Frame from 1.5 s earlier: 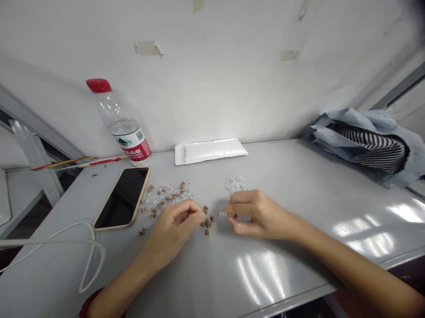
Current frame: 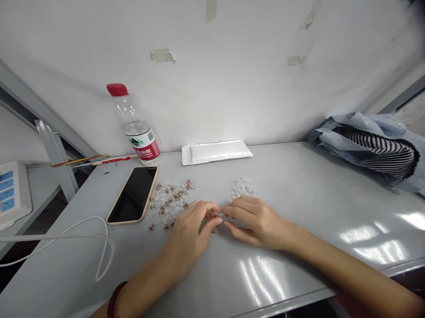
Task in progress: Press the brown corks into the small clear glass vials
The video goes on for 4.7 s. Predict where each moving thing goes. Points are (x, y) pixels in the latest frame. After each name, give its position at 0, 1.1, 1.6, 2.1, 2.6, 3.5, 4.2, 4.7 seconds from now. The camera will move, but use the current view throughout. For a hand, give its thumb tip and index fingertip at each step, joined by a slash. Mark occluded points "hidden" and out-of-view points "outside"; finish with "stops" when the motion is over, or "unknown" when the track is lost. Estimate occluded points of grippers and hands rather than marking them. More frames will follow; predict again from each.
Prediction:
small clear glass vial: hidden hidden (196, 191) (224, 210) hidden hidden hidden hidden
left hand: (217, 217)/(221, 214) (192, 194)/(200, 190) (193, 193)/(196, 190) (218, 212)/(223, 216) (223, 215)/(223, 221) (190, 191)/(192, 181) (210, 206)/(212, 200) (210, 213)/(214, 206)
right hand: (227, 223)/(222, 220) (234, 204)/(233, 210) (232, 210)/(229, 215) (227, 213)/(220, 207) (228, 215)/(225, 219) (242, 194)/(240, 199) (229, 209)/(222, 199) (233, 206)/(226, 209)

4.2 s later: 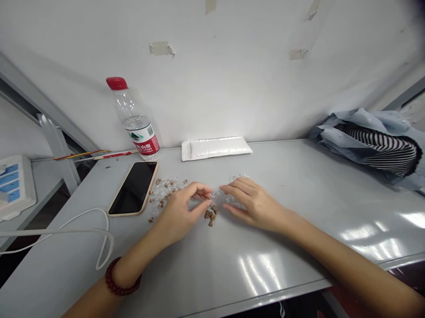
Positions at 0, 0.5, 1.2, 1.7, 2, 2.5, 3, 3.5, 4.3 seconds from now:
small clear glass vial: hidden hidden hidden hidden (220, 210) (226, 200) hidden hidden hidden
small clear glass vial: hidden hidden hidden hidden hidden hidden hidden (188, 222) (220, 222)
left hand: (208, 200)/(211, 195) (208, 207)/(212, 200) (184, 188)/(184, 188) (188, 203)/(187, 208) (214, 207)/(215, 210) (206, 197)/(207, 203) (191, 199)/(189, 203) (180, 226)/(179, 231) (215, 224)/(216, 225)
right hand: (226, 203)/(220, 193) (231, 200)/(224, 203) (236, 190)/(234, 195) (248, 178)/(235, 175) (220, 222)/(218, 208) (229, 202)/(228, 205) (240, 193)/(242, 198) (237, 199)/(233, 202) (224, 225)/(228, 230)

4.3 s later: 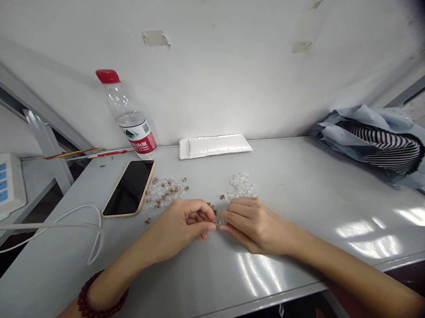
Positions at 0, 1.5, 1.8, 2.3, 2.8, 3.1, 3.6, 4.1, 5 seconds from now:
left hand: (215, 226)/(215, 227) (189, 190)/(194, 187) (190, 191)/(195, 188) (218, 206)/(220, 208) (206, 208)/(212, 208) (180, 210)/(180, 212) (193, 215)/(195, 220) (187, 193)/(193, 195) (178, 207)/(181, 208)
right hand: (223, 227)/(228, 231) (238, 195)/(237, 201) (232, 201)/(231, 206) (221, 211)/(218, 212) (234, 195)/(230, 197) (238, 196)/(230, 196) (232, 198)/(225, 201) (222, 209)/(208, 200) (231, 206)/(209, 208)

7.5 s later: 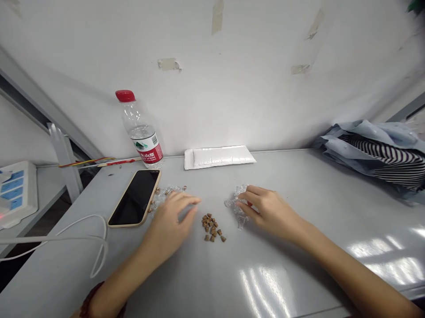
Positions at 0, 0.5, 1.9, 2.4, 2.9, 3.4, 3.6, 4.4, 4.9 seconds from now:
small clear glass vial: hidden hidden hidden hidden hidden (201, 201) (223, 221) hidden hidden
left hand: (195, 206)/(201, 202) (182, 200)/(187, 196) (221, 229)/(224, 240) (214, 221)/(212, 222) (191, 195)/(197, 187) (201, 202)/(206, 198) (220, 224)/(223, 221) (209, 217)/(214, 219) (182, 203)/(182, 200)
right hand: (240, 201)/(241, 206) (239, 202)/(240, 205) (228, 231)/(227, 237) (236, 215)/(234, 219) (236, 214)/(234, 212) (234, 214)/(228, 212) (227, 229)/(221, 217) (238, 210)/(232, 211) (241, 210)/(233, 210)

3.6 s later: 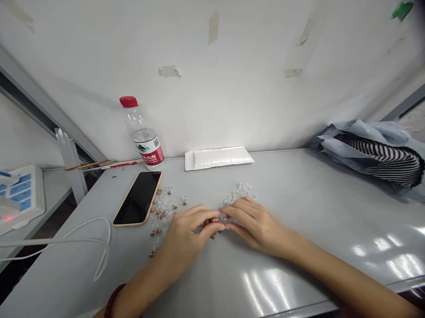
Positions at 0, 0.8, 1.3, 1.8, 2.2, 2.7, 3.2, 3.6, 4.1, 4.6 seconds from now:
small clear glass vial: hidden hidden hidden (209, 207) (228, 225) hidden hidden hidden hidden hidden
small clear glass vial: hidden hidden hidden hidden hidden hidden hidden hidden (237, 258) (262, 285)
left hand: (220, 221)/(222, 219) (210, 216)/(214, 217) (183, 203)/(183, 200) (202, 207)/(210, 206) (220, 226)/(224, 227) (210, 220)/(219, 223) (161, 252)/(151, 255) (161, 248)/(170, 246) (207, 237)/(210, 243) (255, 289)/(250, 289)
right hand: (226, 225)/(220, 215) (236, 208)/(232, 209) (239, 208)/(232, 208) (232, 216)/(225, 209) (229, 230)/(222, 228) (237, 207)/(236, 208) (242, 201)/(235, 197) (237, 208)/(228, 203) (235, 224)/(223, 227) (245, 212)/(232, 219)

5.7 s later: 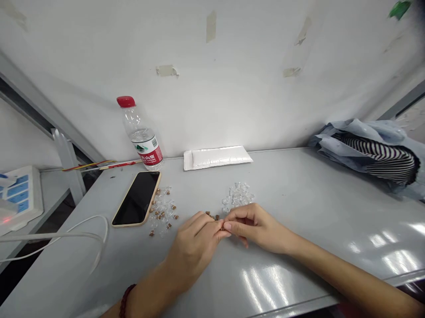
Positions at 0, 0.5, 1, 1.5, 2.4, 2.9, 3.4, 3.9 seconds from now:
left hand: (223, 227)/(225, 234) (213, 222)/(215, 225) (175, 195)/(178, 194) (169, 217)/(175, 220) (219, 225)/(218, 227) (214, 224)/(209, 223) (191, 221)/(190, 223) (158, 241)/(164, 247)
right hand: (223, 224)/(223, 238) (237, 196)/(233, 196) (237, 200)/(234, 200) (234, 206)/(230, 209) (225, 233)/(221, 236) (226, 235)/(227, 238) (234, 205)/(240, 213) (234, 201)/(241, 209)

